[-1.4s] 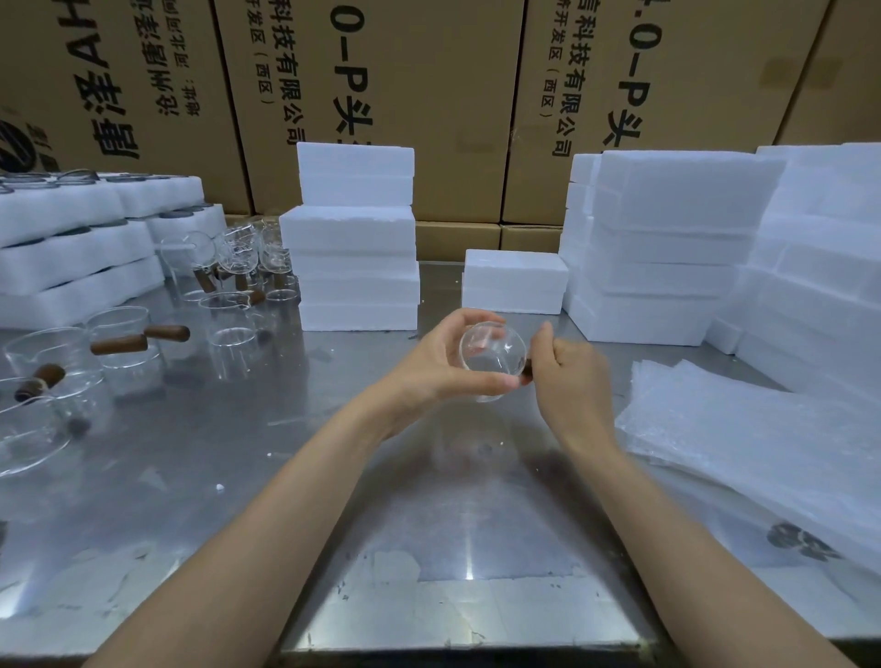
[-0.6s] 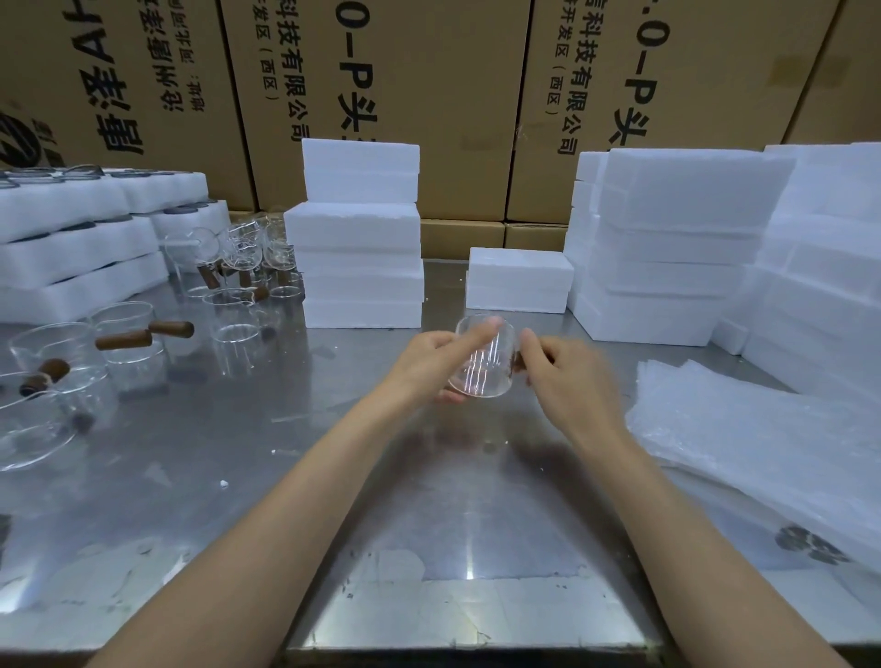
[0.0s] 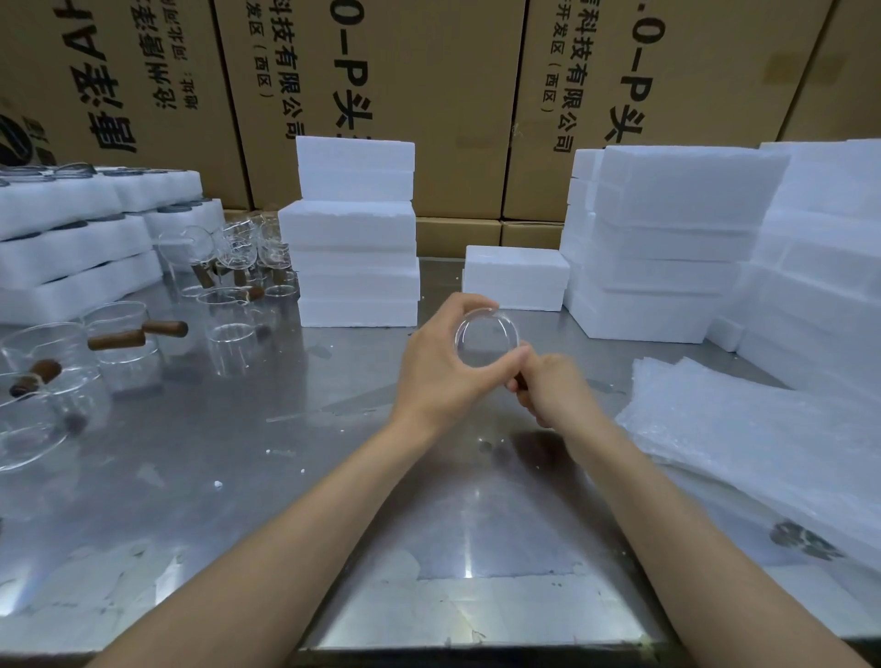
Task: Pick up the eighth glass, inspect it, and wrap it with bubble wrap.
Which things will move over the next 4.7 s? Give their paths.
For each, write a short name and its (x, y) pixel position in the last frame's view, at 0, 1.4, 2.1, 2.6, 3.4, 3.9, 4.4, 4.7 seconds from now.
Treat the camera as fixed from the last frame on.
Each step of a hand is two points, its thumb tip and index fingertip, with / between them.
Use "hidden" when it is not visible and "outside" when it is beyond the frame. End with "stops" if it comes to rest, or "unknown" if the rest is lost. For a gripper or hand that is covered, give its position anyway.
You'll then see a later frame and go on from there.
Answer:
glass cup with wooden handle: (487, 342) (487, 342) (484, 348) (475, 356) (432, 312) (476, 319) (487, 336) (480, 328)
left hand: (524, 348)/(496, 311) (521, 361)/(491, 313) (499, 311)/(506, 322) (511, 354)/(492, 347) (441, 284)/(435, 290) (463, 286)/(485, 302) (500, 371)/(482, 303) (497, 352)/(467, 271)
right hand: (517, 347)/(513, 389) (511, 366)/(507, 395) (525, 327)/(509, 374) (486, 387)/(515, 409) (536, 303)/(540, 330) (518, 314)/(504, 319) (537, 309)/(523, 317) (491, 335)/(505, 333)

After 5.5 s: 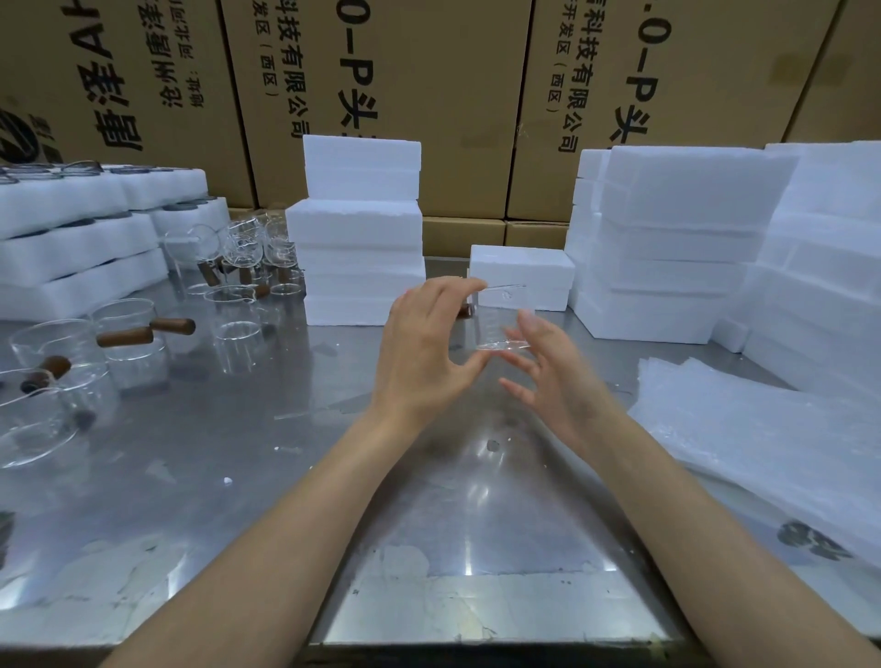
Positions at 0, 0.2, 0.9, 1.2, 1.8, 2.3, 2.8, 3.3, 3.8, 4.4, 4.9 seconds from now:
glass cup with wooden handle: (501, 317) (509, 319) (500, 309) (495, 312) (502, 302) (500, 329) (498, 356) (499, 368) stops
bubble wrap sheet: (771, 439) (771, 439) (771, 439) (771, 439) (771, 439) (771, 439) (771, 439) (771, 439) (718, 405) (710, 374) (547, 292)
pile of bubble wrap sheets: (771, 450) (771, 450) (771, 450) (771, 450) (771, 450) (771, 450) (771, 450) (771, 450) (727, 416) stops
left hand: (493, 344)/(479, 284) (495, 344)/(486, 281) (498, 338)/(475, 277) (490, 339)/(479, 275) (505, 344)/(473, 265) (492, 360)/(478, 298) (505, 387)/(483, 323) (511, 397)/(485, 330) (516, 394)/(483, 325) (524, 391)/(487, 322) (493, 298)/(499, 310)
right hand: (518, 314)/(507, 314) (500, 333)/(511, 319) (534, 311)/(497, 316) (491, 331)/(500, 319) (528, 315)/(483, 325) (564, 305)/(547, 317) (564, 339)/(550, 340) (593, 360)/(597, 343) (603, 376)/(617, 349) (661, 343)/(641, 343) (550, 325)/(533, 327)

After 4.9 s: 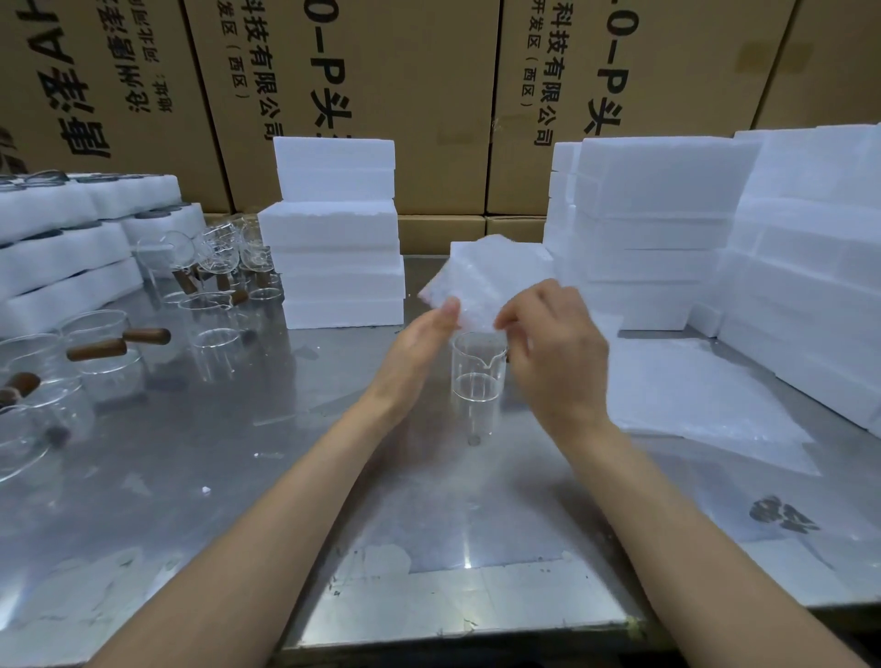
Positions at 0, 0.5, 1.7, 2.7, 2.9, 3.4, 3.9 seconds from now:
glass cup with wooden handle: (479, 366) (479, 366) (479, 366) (478, 367) (504, 362) (559, 315) (576, 307)
bubble wrap sheet: (507, 287) (471, 301) (494, 297) (443, 340) (446, 338) (464, 357) (460, 360)
left hand: (465, 294)/(475, 306) (413, 310)/(423, 293) (475, 319)/(469, 287) (425, 366)/(427, 358) (398, 338)/(410, 345) (472, 405)/(451, 399) (451, 377)/(450, 383)
right hand: (524, 319)/(507, 321) (495, 310)/(501, 293) (544, 294)/(538, 294) (518, 337)/(527, 363) (551, 317)/(536, 335) (613, 309)/(589, 320) (630, 311)/(611, 320)

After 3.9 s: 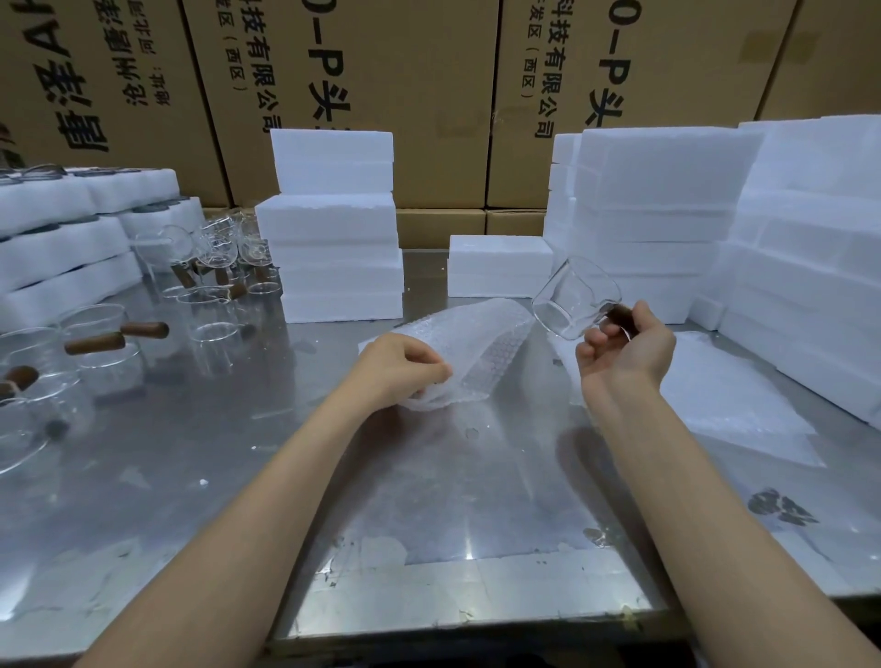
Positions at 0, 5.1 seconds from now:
glass cup with wooden handle: (574, 299) (468, 350)
bubble wrap sheet: (457, 353) (498, 343)
left hand: (449, 371)/(448, 377) (466, 358)/(454, 303)
right hand: (630, 303)/(610, 312) (501, 326)/(493, 330)

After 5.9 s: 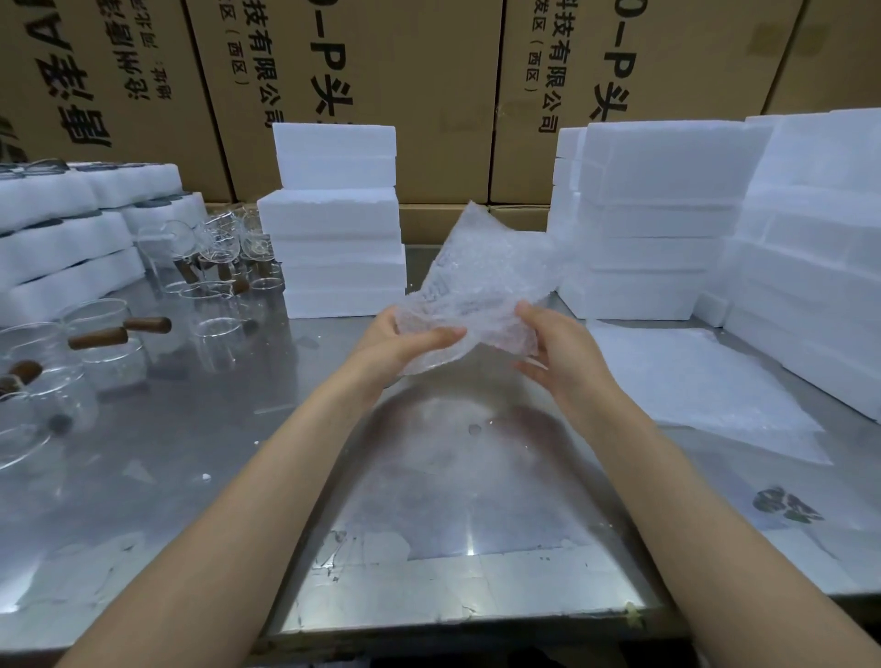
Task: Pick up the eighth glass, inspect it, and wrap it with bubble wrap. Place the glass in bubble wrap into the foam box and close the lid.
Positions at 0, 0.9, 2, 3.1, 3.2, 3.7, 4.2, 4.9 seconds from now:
glass cup with wooden handle: (447, 320) (473, 364) (456, 367) (456, 368) (455, 369) (455, 369) (458, 370) (449, 385)
bubble wrap sheet: (479, 289) (501, 327) (456, 339) (456, 365) (455, 366) (455, 365) (458, 367) (446, 383)
left hand: (459, 334)/(449, 318) (496, 395)/(483, 338) (478, 351)/(484, 324) (450, 331)/(463, 339) (456, 332)/(462, 348) (471, 380)/(463, 368) (470, 361)/(456, 346) (398, 290)/(426, 311)
right hand: (514, 303)/(505, 314) (517, 316)/(502, 314) (481, 342)/(477, 311) (490, 352)/(462, 349) (490, 354)/(468, 353) (485, 361)/(451, 353) (470, 363)/(450, 351) (484, 365)/(466, 374)

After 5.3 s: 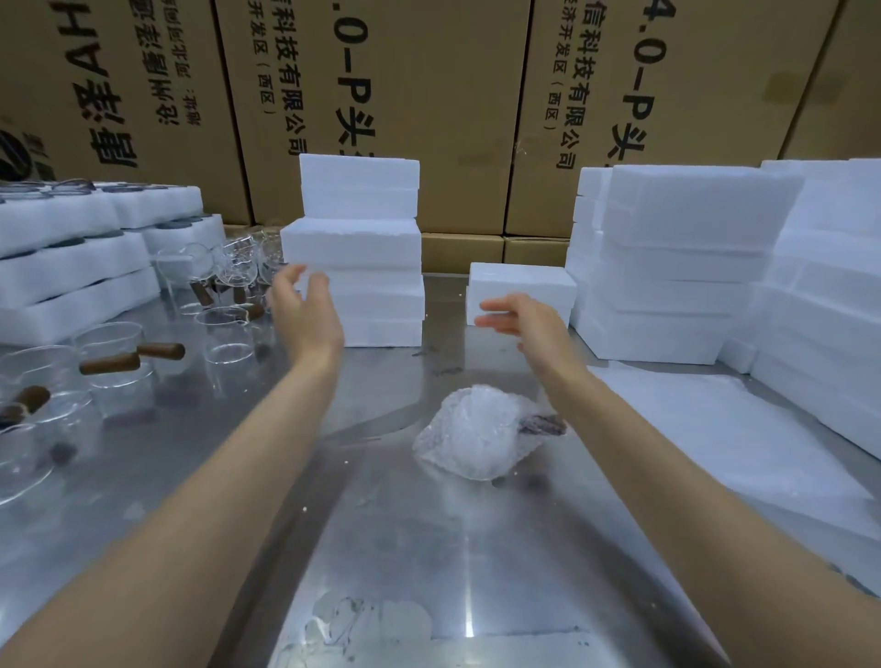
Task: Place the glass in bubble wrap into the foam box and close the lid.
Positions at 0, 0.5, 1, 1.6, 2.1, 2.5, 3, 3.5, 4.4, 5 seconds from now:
glass cup with wooden handle: (479, 435) (479, 435) (479, 435) (479, 435) (479, 435) (479, 435) (483, 427) (487, 334) (489, 372) (487, 372)
bubble wrap sheet: (479, 434) (479, 434) (479, 434) (479, 434) (479, 434) (479, 434) (474, 427) (481, 332) (489, 370) (490, 371)
white foam box lid: (352, 244) (345, 243) (368, 243) (502, 314) (515, 351) (373, 264) (405, 266) (409, 271) (442, 267) (513, 299)
white foam box base: (358, 282) (354, 282) (371, 279) (502, 360) (520, 395) stops
left hand: (313, 274)/(306, 261) (284, 232)/(297, 255) (306, 257)/(317, 271) (414, 297)/(434, 336) (436, 328)/(440, 392) (338, 328)/(374, 356) (350, 324)/(382, 356) (362, 320)/(390, 350) (385, 317)/(408, 352) (415, 308)/(437, 353)
right hand: (507, 300)/(474, 308) (421, 221)/(418, 253) (451, 239)/(436, 253) (596, 330)/(572, 342) (613, 338)/(583, 379) (566, 324)/(572, 362) (463, 431)/(485, 411) (473, 329)/(484, 295) (474, 361)/(485, 329) (610, 284)/(591, 277)

